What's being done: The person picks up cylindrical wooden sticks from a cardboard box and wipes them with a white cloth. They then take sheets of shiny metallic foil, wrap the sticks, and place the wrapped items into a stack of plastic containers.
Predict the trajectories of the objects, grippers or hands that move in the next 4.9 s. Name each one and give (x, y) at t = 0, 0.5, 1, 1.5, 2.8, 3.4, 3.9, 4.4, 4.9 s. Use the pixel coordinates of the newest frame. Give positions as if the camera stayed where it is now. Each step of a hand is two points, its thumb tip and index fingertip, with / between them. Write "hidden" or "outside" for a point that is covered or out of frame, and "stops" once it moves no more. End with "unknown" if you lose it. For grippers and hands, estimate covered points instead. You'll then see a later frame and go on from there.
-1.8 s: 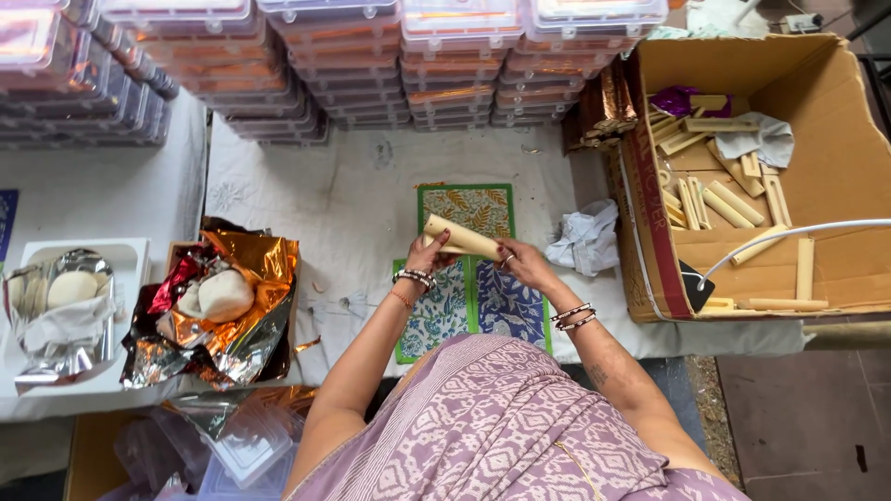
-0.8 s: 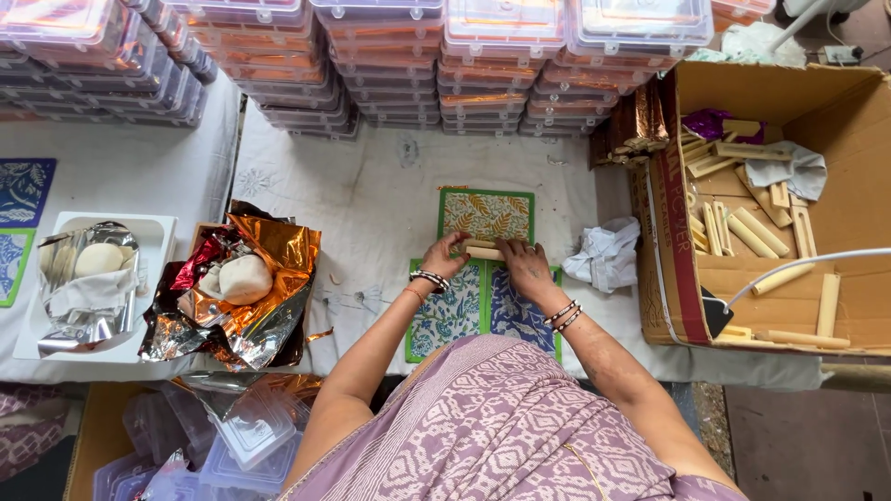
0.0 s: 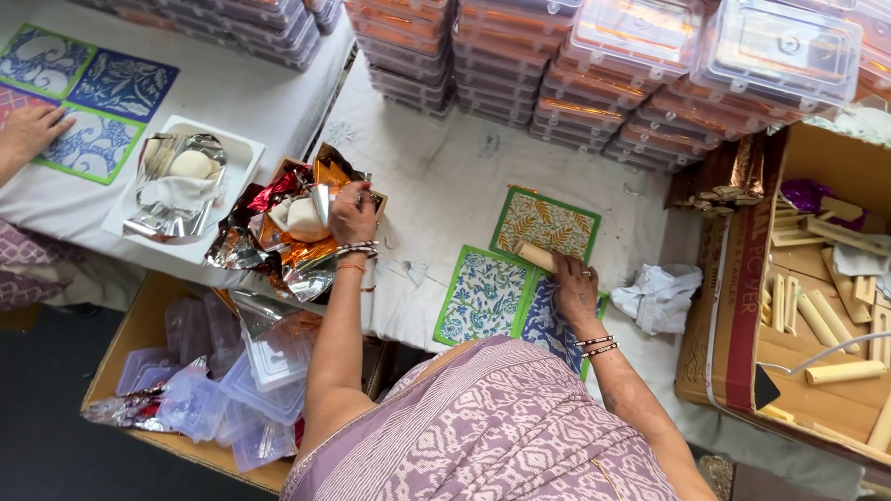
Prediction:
left hand: (366, 190)/(368, 182) (266, 199)/(254, 201) (243, 218)/(220, 217) (236, 225)/(237, 232) (228, 222)/(227, 241) (214, 213)/(214, 221) (269, 165)/(256, 156) (327, 162)/(306, 144) (331, 185)/(334, 161)

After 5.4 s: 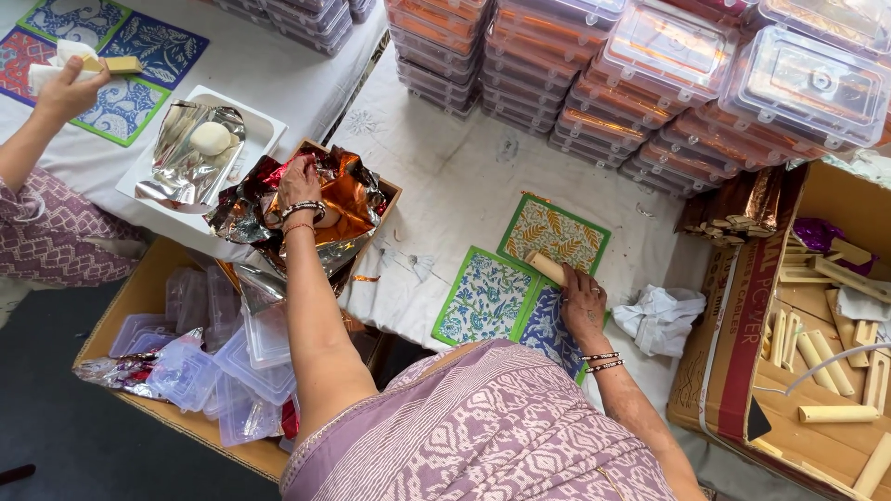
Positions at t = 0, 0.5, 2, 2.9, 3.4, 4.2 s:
pair of pale wooden sticks: (553, 271) (551, 270) (552, 269) (550, 268) (534, 256) (562, 271)
left hand: (312, 170)/(314, 162) (409, 210)/(411, 199) (334, 185)/(334, 192) (375, 203)/(370, 201) (398, 235)/(359, 202) (384, 240)/(368, 216)
right hand: (566, 289)/(567, 262) (567, 289)/(568, 262) (567, 290)/(567, 263) (567, 290)/(566, 262) (531, 254)/(546, 234) (380, 195)/(378, 192)

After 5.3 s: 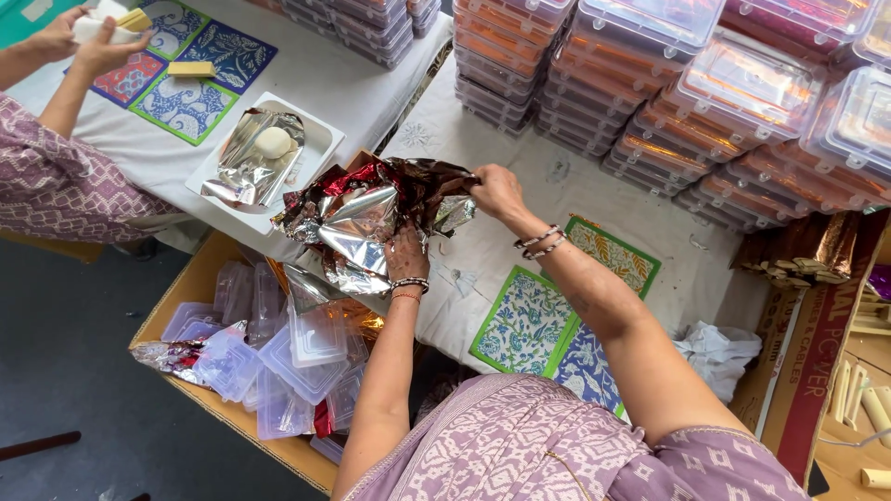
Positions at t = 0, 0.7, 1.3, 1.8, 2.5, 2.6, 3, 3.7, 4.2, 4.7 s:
pair of pale wooden sticks: (607, 301) (607, 301) (607, 301) (605, 296) (626, 304) (627, 304) (623, 303) stops
copper and silver foil sheets: (434, 192) (579, 205) (560, 250) (549, 228) (573, 245) (572, 243) (571, 247) (568, 225) (604, 238) (577, 250)
left hand: (423, 245)/(407, 222) (448, 253)/(422, 221) (554, 282)/(539, 264) (532, 255)/(535, 240) (552, 267)/(546, 251) (551, 267)/(543, 250) (549, 270)/(550, 260) (547, 259)/(555, 253) (563, 258)/(577, 248) (546, 261)/(533, 232)
right hand: (465, 184)/(467, 191) (606, 254)/(600, 254) (567, 304)/(559, 310) (601, 323)/(618, 293) (620, 327)/(638, 312) (625, 328)/(641, 312) (616, 327)/(634, 305) stops

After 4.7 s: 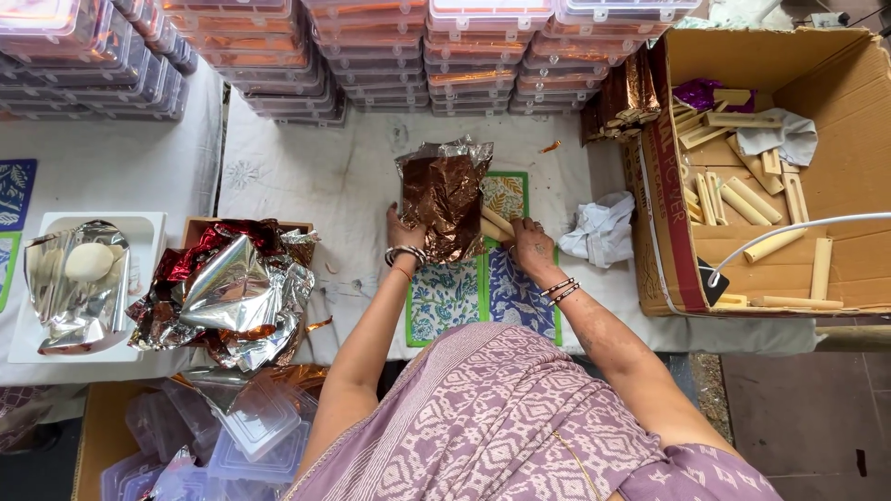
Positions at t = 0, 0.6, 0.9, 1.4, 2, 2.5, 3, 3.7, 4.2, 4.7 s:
pair of pale wooden sticks: (491, 225) (490, 226) (489, 224) (490, 224) (511, 213) (511, 220) (524, 207) (461, 219) (451, 219) (432, 233)
copper and silver foil sheets: (444, 198) (442, 192) (438, 192) (444, 178) (430, 182) (445, 185) stops
left hand: (423, 223)/(398, 203) (440, 234)/(442, 231) (395, 179)/(404, 185) (411, 210)/(398, 209) (436, 245)/(441, 229) (475, 250)/(466, 232) (463, 254)/(463, 237) (449, 215)/(448, 213) (453, 213)/(455, 206) (429, 220)/(429, 221)
right hand: (505, 244)/(513, 220) (505, 243)/(513, 220) (505, 243)/(512, 219) (506, 244)/(511, 220) (517, 234)/(532, 225) (514, 246)/(527, 229) (524, 230)/(525, 230) (483, 215)/(482, 216) (462, 220)/(463, 213) (493, 235)/(491, 228)

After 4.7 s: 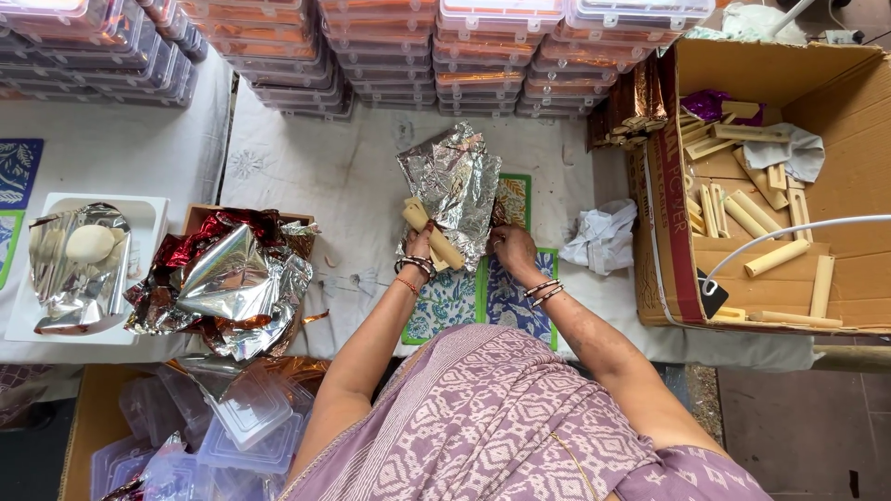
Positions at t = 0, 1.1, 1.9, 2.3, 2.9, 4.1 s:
pair of pale wooden sticks: (433, 234) (466, 224) (468, 223) (465, 238) (462, 245) (466, 249)
left hand: (430, 221)/(430, 222) (439, 219)/(432, 205) (451, 243)/(444, 219) (452, 252)/(447, 219) (442, 262)/(445, 256) (449, 247)/(449, 241)
right hand: (494, 238)/(492, 231) (483, 239)/(483, 216) (488, 240)/(486, 217) (484, 254)/(483, 229) (488, 258)/(475, 235) (470, 265)/(475, 236)

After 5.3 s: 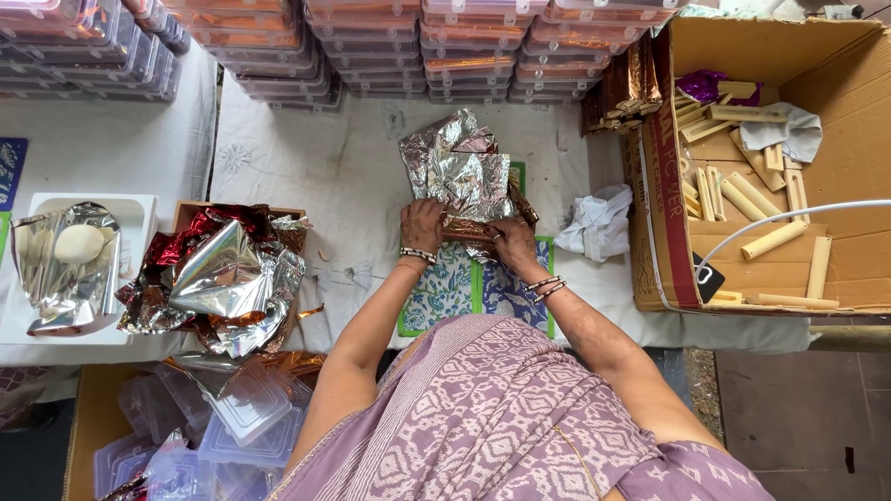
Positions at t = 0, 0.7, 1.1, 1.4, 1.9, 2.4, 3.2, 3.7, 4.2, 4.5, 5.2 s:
left hand: (441, 216)/(444, 207) (458, 236)/(461, 222) (455, 238)/(459, 221) (451, 237)/(455, 220) (437, 233)/(442, 205) (443, 249)/(446, 217) (443, 246)/(449, 222) (439, 227)/(441, 215) (443, 241)/(452, 218) (441, 240)/(451, 218) (442, 225)/(450, 217)
right hand: (491, 228)/(489, 222) (520, 214)/(517, 202) (485, 244)/(477, 225) (492, 235)/(478, 216) (493, 229)/(475, 209) (509, 220)/(514, 207) (489, 233)/(498, 212) (488, 228)/(492, 213) (496, 223)/(494, 216) (507, 216)/(505, 206) (482, 231)/(474, 213)

